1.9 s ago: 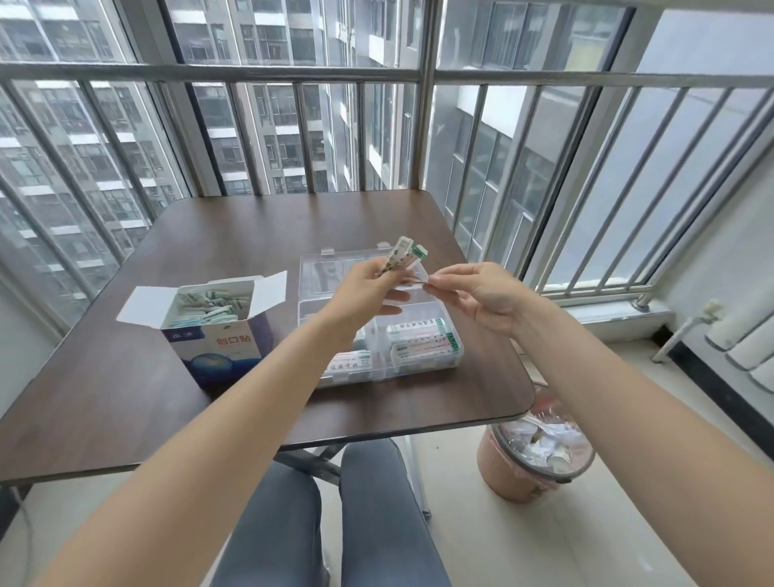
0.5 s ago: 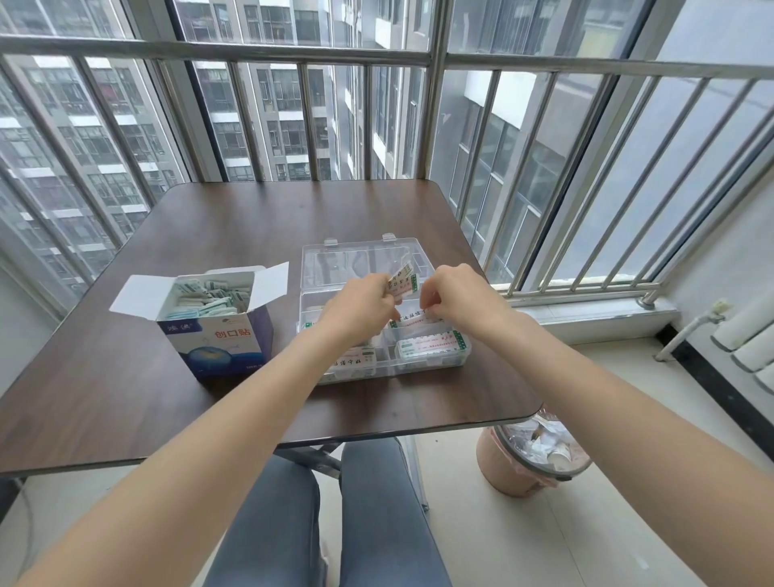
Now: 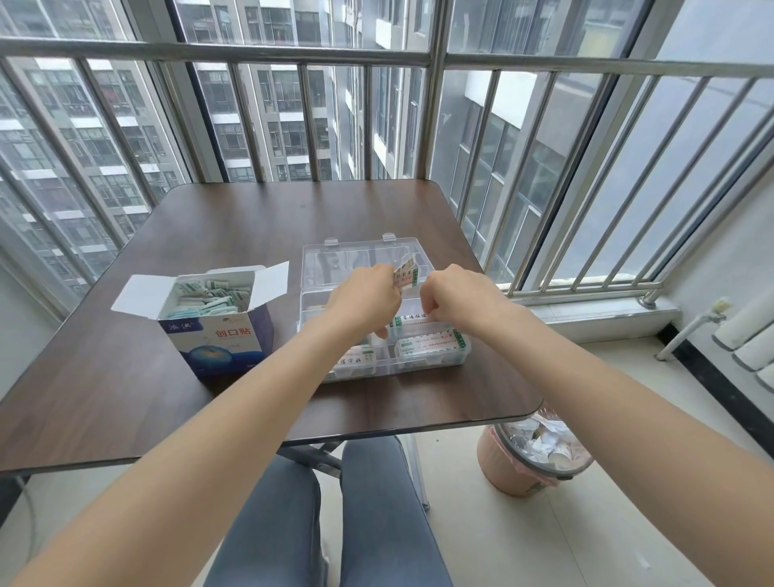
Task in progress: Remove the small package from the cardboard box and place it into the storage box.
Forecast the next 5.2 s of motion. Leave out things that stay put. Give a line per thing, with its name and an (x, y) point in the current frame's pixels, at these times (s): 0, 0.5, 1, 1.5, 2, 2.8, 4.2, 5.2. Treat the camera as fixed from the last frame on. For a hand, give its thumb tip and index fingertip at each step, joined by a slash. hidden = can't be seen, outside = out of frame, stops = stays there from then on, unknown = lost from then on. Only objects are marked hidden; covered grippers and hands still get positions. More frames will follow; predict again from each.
white and green wrapped bandage: (405, 272) (402, 268) (407, 269) (418, 293) (419, 319) stops
left hand: (385, 280)/(390, 291) (383, 283)/(393, 295) (403, 283)/(416, 296) (411, 290)/(409, 293) (387, 308)/(396, 312) (368, 257)/(376, 249) (196, 361)/(199, 291) (198, 354)/(205, 284)
right hand: (438, 303)/(424, 307) (427, 311)/(419, 313) (422, 283)/(414, 231) (421, 290)/(427, 289) (428, 308)/(428, 306) (394, 274)/(392, 276) (209, 315)/(205, 301) (214, 309)/(204, 288)

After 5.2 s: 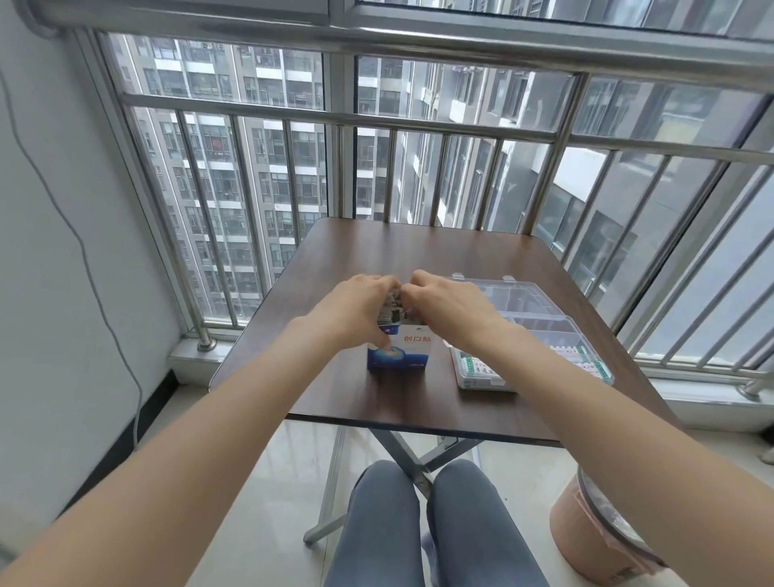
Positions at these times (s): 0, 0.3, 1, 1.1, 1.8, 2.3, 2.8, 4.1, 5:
small bunch of wrapped bandages: hidden (414, 290) (520, 278) (538, 289) (568, 302) (540, 285) (539, 289) (534, 296) (560, 310)
white and green wrapped bandage: hidden hidden hidden hidden (560, 322) (560, 324) (552, 352) hidden hidden
white and green wrapped bandage: hidden hidden hidden hidden hidden hidden (548, 307) (551, 349) (575, 346)
left hand: (390, 342)/(399, 289) (389, 339)/(398, 284) (519, 272)/(525, 286) (537, 291)/(548, 296) (563, 306)/(569, 304) (539, 300)/(540, 293) (534, 301)/(536, 298) (529, 303)/(528, 298) (547, 300)/(560, 314)
right hand: (408, 308)/(400, 291) (424, 265)/(425, 263) (527, 266)/(535, 263) (541, 278)/(551, 274) (579, 308)/(577, 301) (579, 323)/(578, 318) (568, 342)/(572, 335) (568, 347)/(566, 340) (563, 315)/(568, 302)

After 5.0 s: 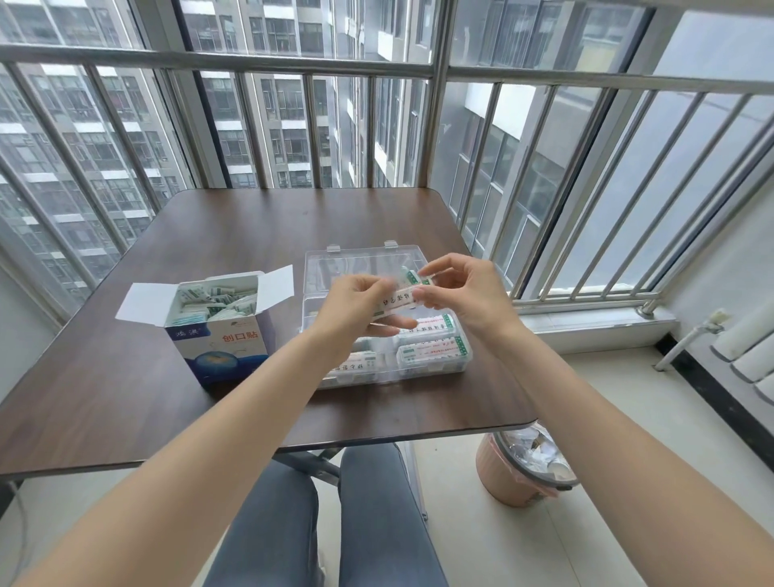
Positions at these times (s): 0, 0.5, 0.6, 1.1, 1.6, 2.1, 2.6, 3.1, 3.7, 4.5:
small bunch of wrapped bandages: (399, 292) (389, 276) (391, 276) (382, 276) (393, 281) (413, 284) (426, 321) (421, 327) (415, 332) (415, 332)
white and green wrapped bandage: hidden (400, 308) (402, 308) (419, 320) (417, 327) (428, 325) hidden hidden hidden hidden
left hand: (394, 278)/(407, 293) (413, 292)/(407, 283) (414, 292)/(406, 282) (382, 277)/(382, 281) (387, 272)/(389, 289) (410, 286)/(410, 287) (401, 315)/(413, 314) (405, 321)/(394, 316) (337, 256)/(340, 238) (217, 344)/(215, 282)
right hand: (410, 294)/(419, 277) (415, 296)/(422, 283) (418, 296)/(421, 291) (429, 304)/(442, 312) (429, 317)/(448, 297) (431, 284)/(430, 279) (437, 317)/(439, 306) (432, 319)/(440, 310) (382, 277)/(373, 263) (239, 290)/(237, 282)

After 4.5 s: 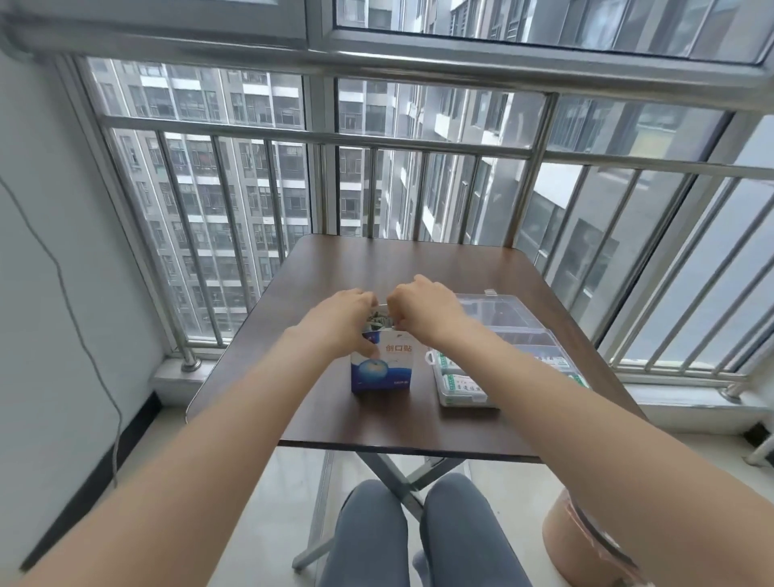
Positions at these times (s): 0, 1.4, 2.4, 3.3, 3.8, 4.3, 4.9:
small bunch of wrapped bandages: hidden (523, 302) (508, 308) (522, 324) (531, 327) (520, 317) (539, 318)
white and green wrapped bandage: hidden hidden (540, 343) (534, 363) (536, 362) (536, 363) (559, 360)
left hand: (377, 354)/(374, 305) (537, 311)/(537, 297) (507, 319)/(512, 315) (504, 330)/(512, 335) (515, 334)/(523, 336) (514, 328)/(513, 332) (544, 310)/(557, 319)
right hand: (397, 313)/(393, 307) (537, 307)/(543, 293) (550, 335)/(552, 331) (539, 355)/(546, 353) (531, 359)/(537, 357) (530, 359)/(532, 358) (558, 320)/(560, 322)

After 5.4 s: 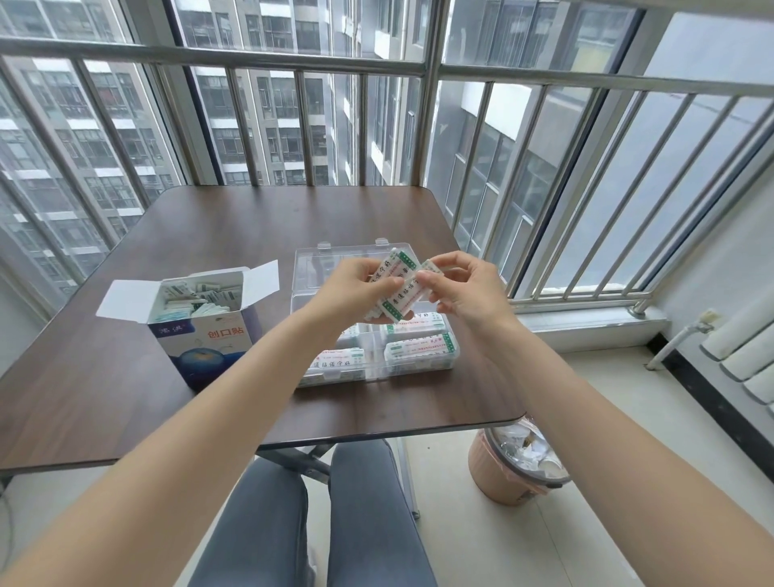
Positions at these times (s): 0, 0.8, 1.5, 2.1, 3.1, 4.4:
small bunch of wrapped bandages: (392, 269) (384, 273) (391, 275) (393, 302) (387, 298) (392, 289)
white and green wrapped bandage: (409, 292) (410, 290) (407, 298) (411, 322) (425, 322) hidden
left hand: (403, 278)/(410, 280) (393, 278)/(401, 290) (395, 287)/(394, 291) (393, 316)/(387, 321) (396, 289)/(419, 302) (385, 291)/(391, 306)
right hand: (417, 275)/(423, 269) (421, 278)/(437, 282) (426, 290)/(421, 282) (421, 315)/(424, 308) (402, 287)/(404, 282) (424, 308)/(425, 308)

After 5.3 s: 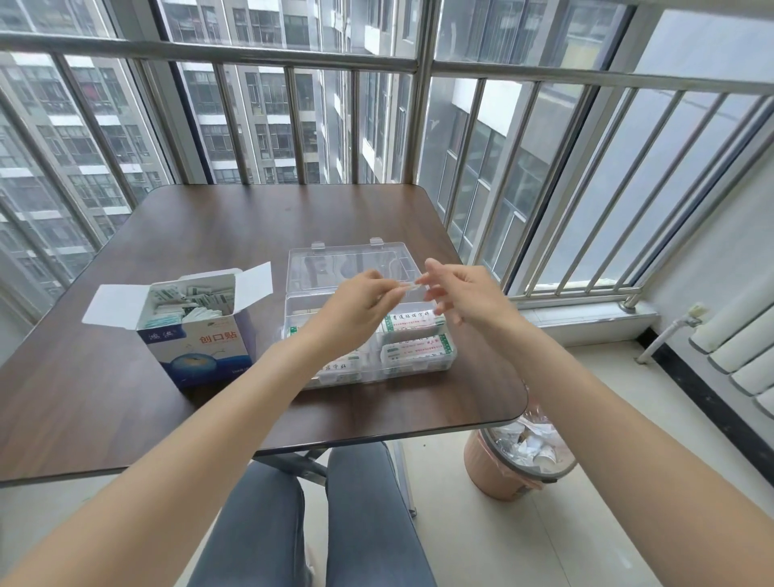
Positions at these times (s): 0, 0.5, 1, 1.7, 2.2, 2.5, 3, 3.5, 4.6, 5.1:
small bunch of wrapped bandages: (408, 286) (418, 312) (411, 322) (404, 322) (403, 324) (404, 323) (396, 327) stops
small bunch of wrapped bandages: hidden hidden hidden hidden hidden hidden hidden hidden (198, 306) (215, 241)
left hand: (402, 285)/(408, 293) (406, 309)/(406, 304) (400, 321)/(387, 319) (396, 325)/(385, 321) (385, 292)/(372, 321) (381, 296)/(372, 322) (300, 244)/(306, 234) (183, 347)/(182, 279) (175, 362)/(175, 286) (218, 273)/(175, 193)
right hand: (423, 265)/(416, 285) (437, 307)/(437, 306) (425, 316)/(427, 316) (413, 320)/(411, 312) (412, 320)/(412, 313) (413, 321)/(414, 315) (329, 283)/(319, 268) (208, 304)/(207, 303) (206, 279)/(202, 283) (231, 230)/(232, 224)

